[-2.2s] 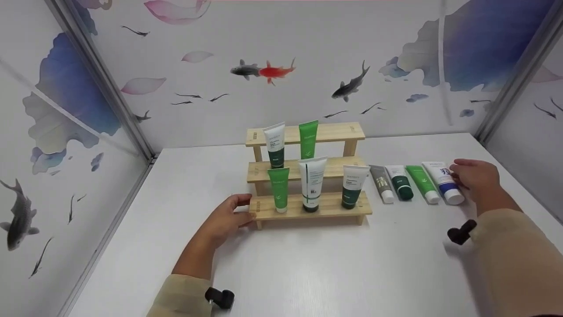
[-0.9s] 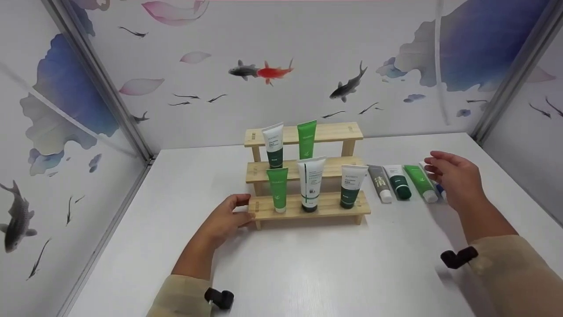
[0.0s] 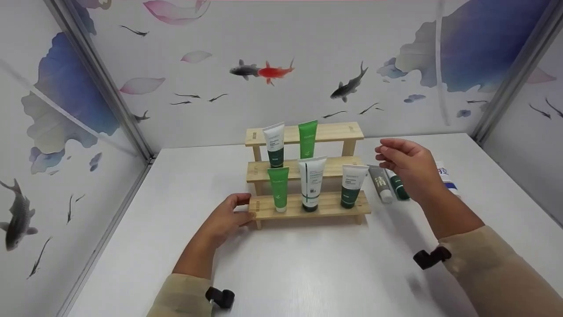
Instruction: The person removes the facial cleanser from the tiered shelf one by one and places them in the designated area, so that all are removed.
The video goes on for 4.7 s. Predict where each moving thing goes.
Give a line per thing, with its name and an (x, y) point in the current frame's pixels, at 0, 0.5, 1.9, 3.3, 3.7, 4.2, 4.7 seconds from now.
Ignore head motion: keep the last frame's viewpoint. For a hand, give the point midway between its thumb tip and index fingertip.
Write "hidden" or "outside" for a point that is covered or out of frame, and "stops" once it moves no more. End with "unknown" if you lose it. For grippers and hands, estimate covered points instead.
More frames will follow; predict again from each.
bright green cleanser tube: (308, 142) (308, 142) (308, 142) (344, 140) (377, 141) (395, 168) (400, 187)
right hand: (382, 147) (355, 134) (327, 125) (358, 122) (393, 123) (412, 145) (411, 164)

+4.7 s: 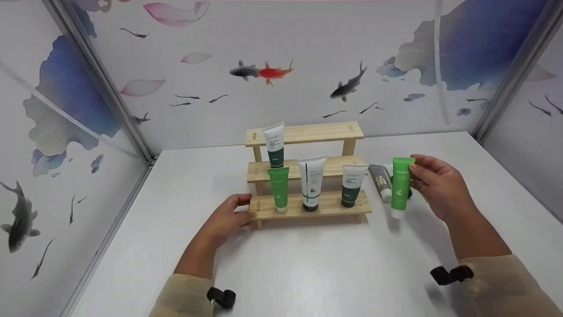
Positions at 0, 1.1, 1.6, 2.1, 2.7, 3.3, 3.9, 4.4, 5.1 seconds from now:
bright green cleanser tube: (400, 186) (394, 217) (393, 225) stops
right hand: (411, 163) (396, 189) (392, 197) (393, 200) (396, 198) (395, 185) (385, 166) (353, 142) (309, 124)

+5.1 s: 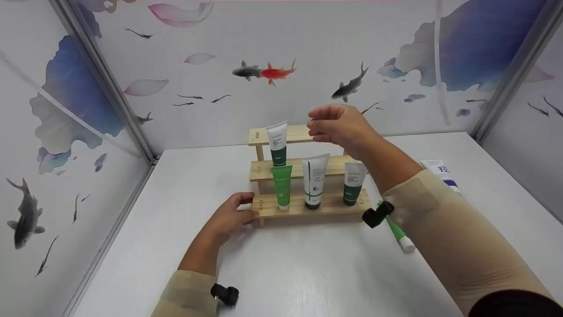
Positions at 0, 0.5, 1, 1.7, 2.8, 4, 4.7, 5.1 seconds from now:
white and dark green cleanser tube: (278, 144) (278, 144) (278, 145) (285, 142) (367, 133) (410, 184) (419, 205) (418, 213)
right hand: (312, 123) (300, 121) (288, 128) (298, 125) (384, 115) (427, 162) (423, 180) (420, 188)

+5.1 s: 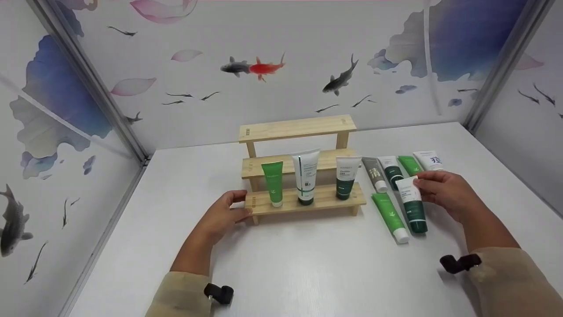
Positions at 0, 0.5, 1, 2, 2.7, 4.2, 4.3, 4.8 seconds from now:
right hand: (413, 180) (409, 187) (411, 189) (412, 193) (412, 176) (356, 168) (356, 169) (365, 165)

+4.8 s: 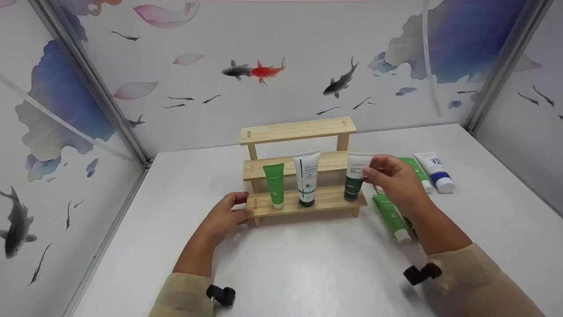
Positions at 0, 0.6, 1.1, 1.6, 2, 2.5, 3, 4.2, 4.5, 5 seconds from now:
white and dark green cleanser tube: (355, 177) (387, 174) (418, 176) (433, 183) (439, 192) (438, 204) (436, 212) (437, 217) stops
right hand: (366, 167) (400, 164) (431, 167) (443, 172) (446, 178) (443, 189) (436, 196) (440, 201) (442, 198) (424, 184)

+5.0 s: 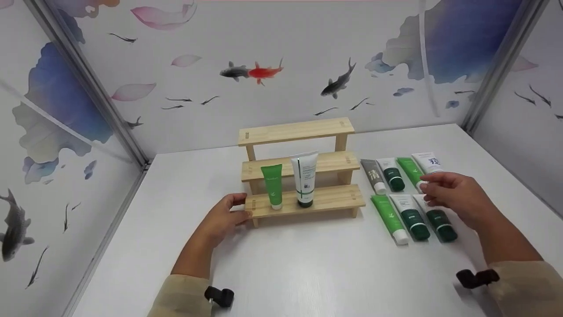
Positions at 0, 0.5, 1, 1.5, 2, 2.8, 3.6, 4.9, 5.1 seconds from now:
tall white tube with green stripes: (304, 180) (304, 180) (304, 180) (304, 180) (305, 180) (309, 182) (364, 180) (472, 191) (473, 203)
right hand: (422, 184) (375, 183) (344, 175) (325, 169) (316, 167) (319, 163) (377, 159) (483, 166) (482, 175)

